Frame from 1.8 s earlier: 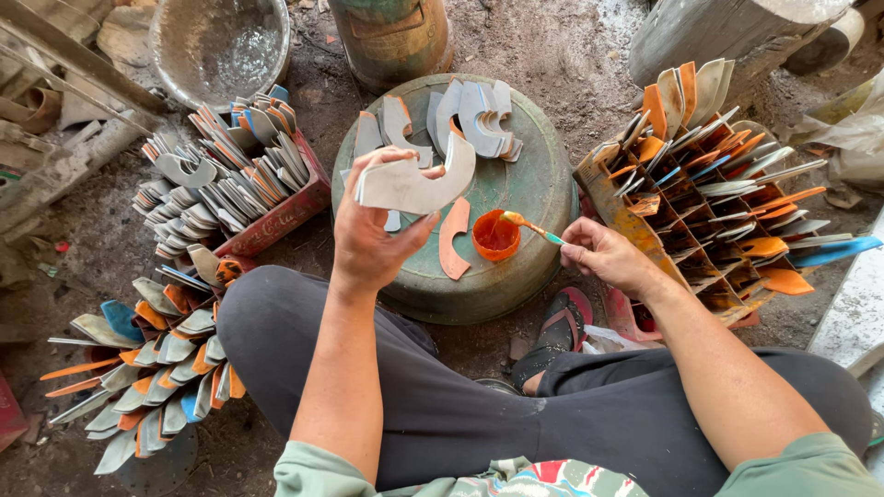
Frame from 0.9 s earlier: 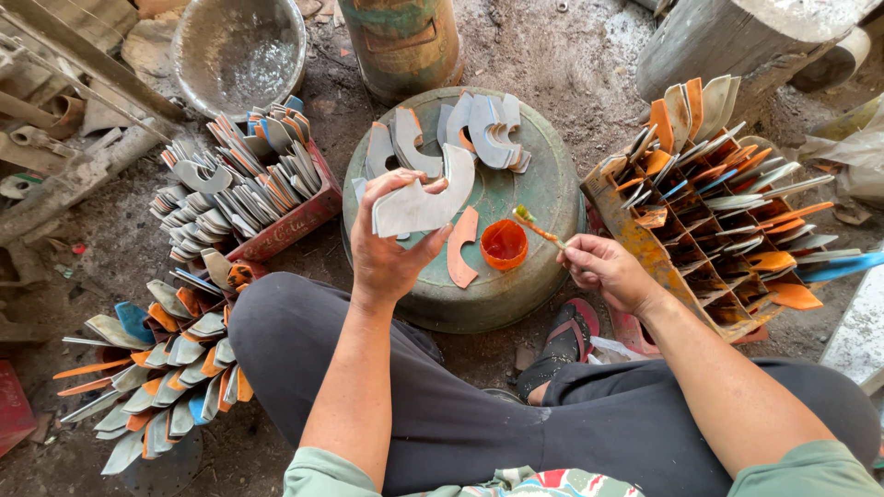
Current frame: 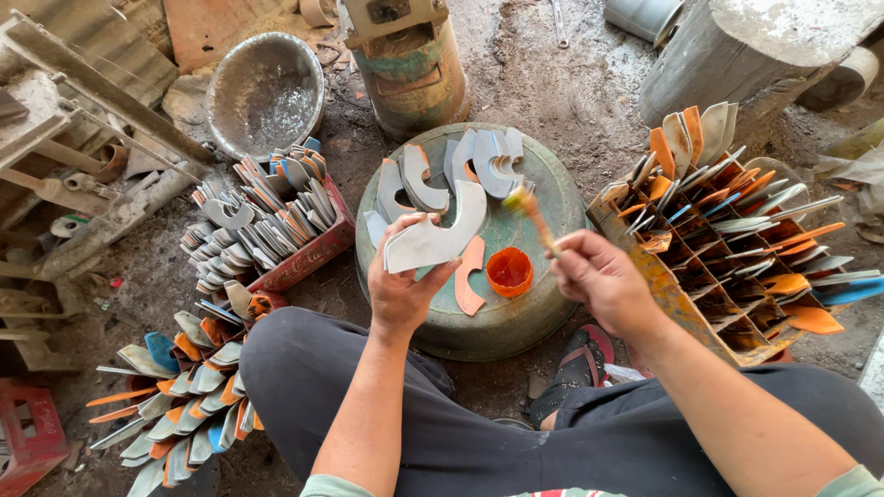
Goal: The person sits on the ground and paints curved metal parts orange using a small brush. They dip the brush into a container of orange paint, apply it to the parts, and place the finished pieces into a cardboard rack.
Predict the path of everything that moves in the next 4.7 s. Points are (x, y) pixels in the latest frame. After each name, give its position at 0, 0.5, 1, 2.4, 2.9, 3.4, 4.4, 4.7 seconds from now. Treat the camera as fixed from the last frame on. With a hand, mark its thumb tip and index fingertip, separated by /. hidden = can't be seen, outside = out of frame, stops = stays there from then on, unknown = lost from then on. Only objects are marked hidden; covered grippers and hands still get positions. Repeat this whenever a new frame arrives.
gray curved flat piece: (445, 240) (446, 240) (451, 247) (451, 243) (452, 241) (449, 243) (462, 248) (446, 242)
paint-stained green toothbrush: (540, 225) (493, 248) (512, 229) (494, 264) (504, 250) (561, 191) (568, 171) (537, 212)
left hand: (458, 262)/(427, 217) (464, 261)/(450, 235) (465, 267)/(440, 228) (461, 270)/(429, 221) (463, 266)/(432, 219) (456, 269)/(429, 218) (468, 274)/(449, 220) (451, 266)/(434, 212)
right hand: (561, 259)/(550, 258) (530, 275)/(529, 266) (536, 259)/(537, 254) (530, 286)/(528, 275) (533, 280)/(534, 269) (572, 231)/(572, 228) (567, 230)/(588, 187) (558, 246)/(558, 228)

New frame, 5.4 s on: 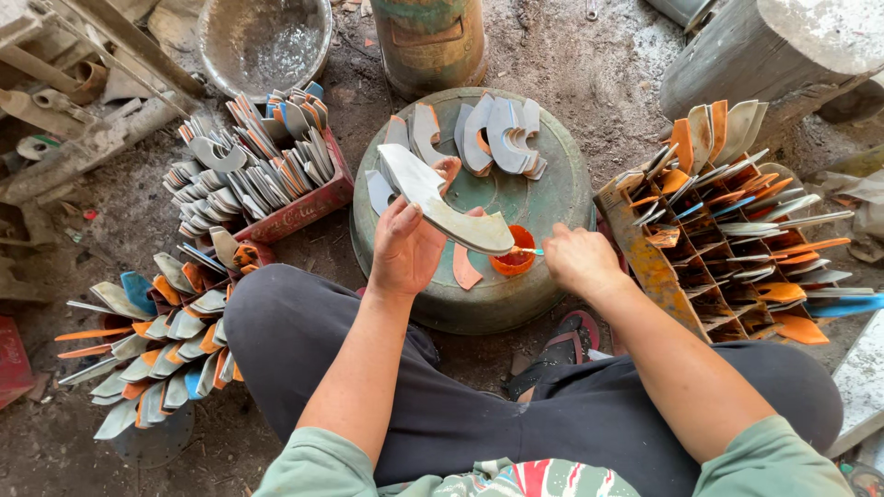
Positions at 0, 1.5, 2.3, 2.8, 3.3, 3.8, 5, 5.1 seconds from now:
gray curved flat piece: (439, 210) (455, 207) (478, 208) (523, 279) (533, 278) (526, 280) (503, 284) (498, 284)
paint-stained green toothbrush: (525, 250) (547, 243) (543, 243) (546, 243) (548, 244) (543, 247) (573, 192) (579, 176)
small orange cup: (514, 253) (533, 242) (529, 252) (527, 243) (537, 241) (526, 247) (507, 248) (493, 248)
left hand: (413, 208)/(442, 169) (439, 212)/(466, 182) (464, 211)/(486, 190) (525, 299)/(532, 258) (522, 306)/(528, 268) (514, 306)/(524, 267) (504, 305)/(504, 269) (500, 304)/(498, 271)
right hand: (559, 256)/(557, 255) (566, 249)/(570, 243) (555, 259)/(566, 250) (552, 265)/(558, 263) (555, 268)/(556, 267) (549, 272)/(551, 268) (576, 217)/(579, 215) (579, 211)/(582, 209)

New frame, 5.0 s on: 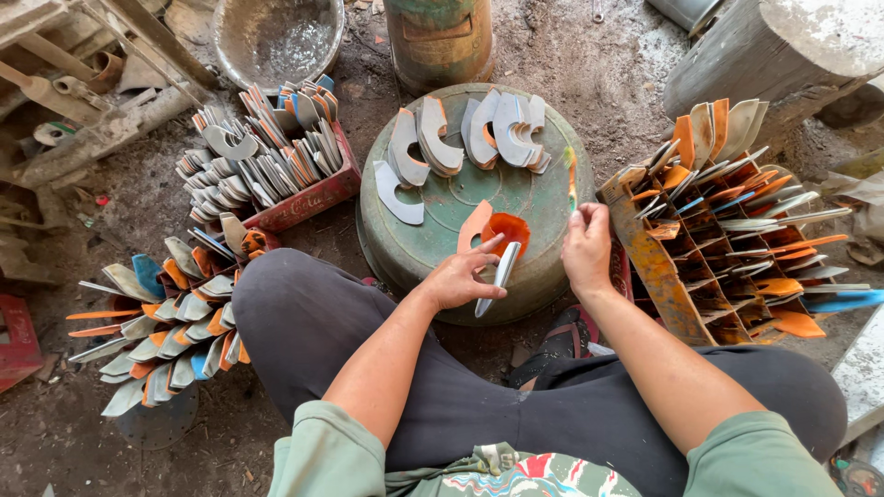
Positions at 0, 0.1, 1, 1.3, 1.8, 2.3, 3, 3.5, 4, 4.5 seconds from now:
gray curved flat piece: (500, 275) (496, 274) (479, 274) (489, 276) (481, 243) (508, 263) (505, 257) (504, 256) (495, 255) (478, 251)
paint-stained green toothbrush: (572, 186) (579, 171) (513, 207) (525, 200) (550, 197) (551, 214) (581, 207) (587, 191) (531, 205) (518, 211)
small orange cup: (506, 235) (492, 235) (471, 230) (490, 224) (504, 212) (508, 223) (503, 234) stops
left hand: (501, 295)/(501, 261) (496, 294)/(496, 262) (480, 295)/(483, 258) (486, 295)/(491, 262) (483, 256)/(483, 225) (510, 277)/(511, 247) (508, 272)/(505, 243) (509, 271)/(503, 237) (495, 261)/(498, 239) (471, 247)/(477, 228)
right hand: (574, 211)/(577, 210) (578, 205)/(580, 204) (510, 233)/(522, 238) (523, 228)/(536, 230) (549, 219)/(558, 222) (553, 234)/(561, 232) (577, 225)/(578, 228) (581, 212)/(590, 215) (516, 239)/(549, 202) (506, 250)/(546, 198)

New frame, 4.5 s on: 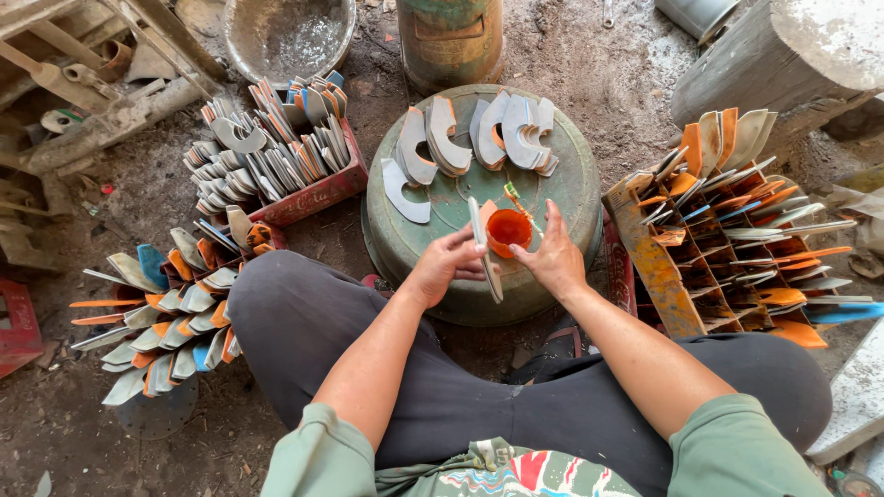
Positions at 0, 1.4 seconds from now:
gray curved flat piece: (485, 250) (467, 237)
paint-stained green toothbrush: (525, 211) (545, 199)
left hand: (478, 246)/(484, 227) (446, 223)/(490, 213)
right hand: (512, 250)/(554, 199) (565, 227)/(563, 208)

